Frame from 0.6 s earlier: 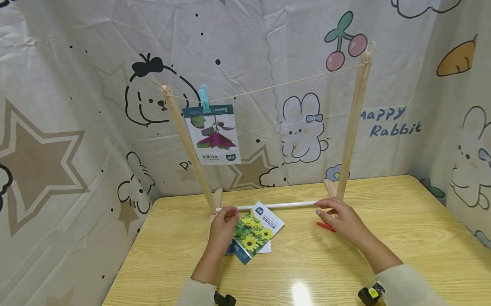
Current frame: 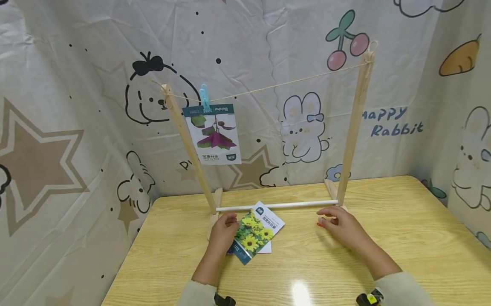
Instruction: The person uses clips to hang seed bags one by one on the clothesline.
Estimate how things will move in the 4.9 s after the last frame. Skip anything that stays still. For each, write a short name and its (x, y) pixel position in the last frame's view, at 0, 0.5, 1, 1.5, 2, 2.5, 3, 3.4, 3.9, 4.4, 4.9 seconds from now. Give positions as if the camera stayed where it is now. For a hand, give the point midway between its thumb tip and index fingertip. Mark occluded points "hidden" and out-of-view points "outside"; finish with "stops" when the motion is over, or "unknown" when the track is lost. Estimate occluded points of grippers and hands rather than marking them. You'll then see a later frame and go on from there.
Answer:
left hand: (238, 216) (238, 219) (241, 224) (243, 227) stops
right hand: (315, 213) (317, 218) (317, 221) (316, 222) (316, 223) (315, 226) stops

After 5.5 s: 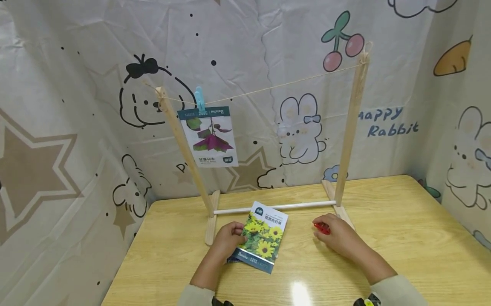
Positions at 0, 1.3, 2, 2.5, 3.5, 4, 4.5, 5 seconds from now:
yellow sunflower seed bag: (262, 236) (259, 228) (257, 224) (257, 222) (254, 218) (251, 215) (250, 213) (249, 210)
red clothes clip: (322, 227) (319, 221) (315, 221) (316, 221) (316, 217) (317, 214) (317, 211) (318, 207)
left hand: (247, 231) (244, 226) (244, 221) (243, 220) (240, 217) (237, 215) stops
right hand: (311, 226) (310, 219) (309, 217) (310, 215) (312, 210) (313, 207) (313, 205) (313, 201)

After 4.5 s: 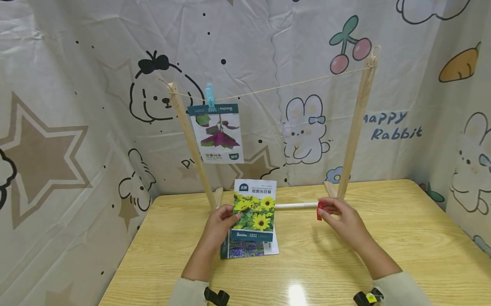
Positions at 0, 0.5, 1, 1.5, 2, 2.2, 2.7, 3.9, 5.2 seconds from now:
yellow sunflower seed bag: (253, 210) (253, 207) (254, 205) (255, 202) (257, 200) (258, 200) (257, 199) (259, 192) (262, 186)
red clothes clip: (320, 210) (320, 206) (318, 202) (316, 198) (315, 194) (316, 192) (317, 188) (319, 178) (319, 168)
left hand: (238, 210) (239, 209) (239, 206) (240, 204) (243, 202) (243, 202) (242, 201) (243, 194) (246, 190)
right hand: (316, 204) (316, 200) (315, 196) (312, 192) (312, 189) (312, 187) (314, 184) (316, 174) (317, 163)

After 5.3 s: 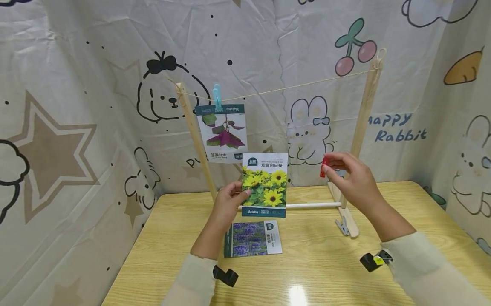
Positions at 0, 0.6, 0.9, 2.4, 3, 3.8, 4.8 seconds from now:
yellow sunflower seed bag: (264, 184) (262, 179) (262, 177) (260, 168) (261, 164) (260, 161) (262, 154)
red clothes clip: (325, 167) (322, 159) (320, 155) (315, 137) (315, 126) (310, 115) (297, 97)
left hand: (249, 188) (246, 183) (246, 180) (245, 173) (245, 170) (244, 166) (246, 160)
right hand: (321, 162) (319, 155) (318, 151) (312, 134) (312, 124) (308, 110) (296, 91)

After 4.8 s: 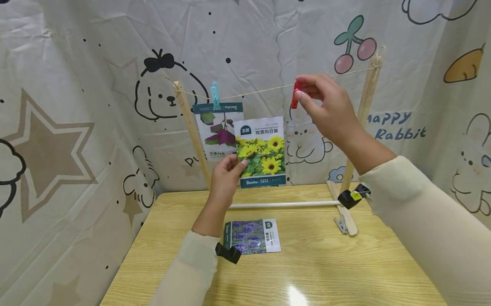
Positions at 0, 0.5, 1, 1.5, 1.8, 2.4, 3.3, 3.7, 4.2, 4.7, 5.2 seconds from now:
yellow sunflower seed bag: (261, 153) (260, 151) (262, 148) (262, 146) (261, 145) (262, 143) (264, 142) (264, 140) (264, 138) stops
red clothes clip: (295, 95) (290, 89) (286, 81) (279, 75) (276, 74) (270, 75) (268, 81) (267, 84) (265, 90) stops
left hand: (245, 159) (245, 157) (245, 155) (245, 153) (245, 152) (246, 151) (248, 149) (248, 148) stops
right hand: (294, 89) (289, 82) (285, 73) (279, 67) (276, 66) (270, 66) (265, 71) (265, 74) (261, 81) (261, 85) (261, 85)

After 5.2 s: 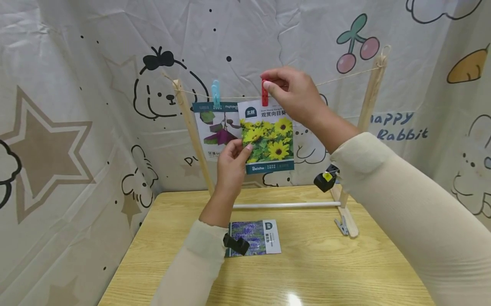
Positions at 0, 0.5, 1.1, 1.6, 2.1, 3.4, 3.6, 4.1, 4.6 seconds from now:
left hand: (250, 145) (249, 145) (248, 146) (246, 146) (242, 146) (247, 150) (247, 152) (250, 156) (251, 161)
right hand: (262, 84) (262, 86) (263, 89) (265, 86) (272, 81) (288, 91) (290, 94) (293, 98) (297, 106)

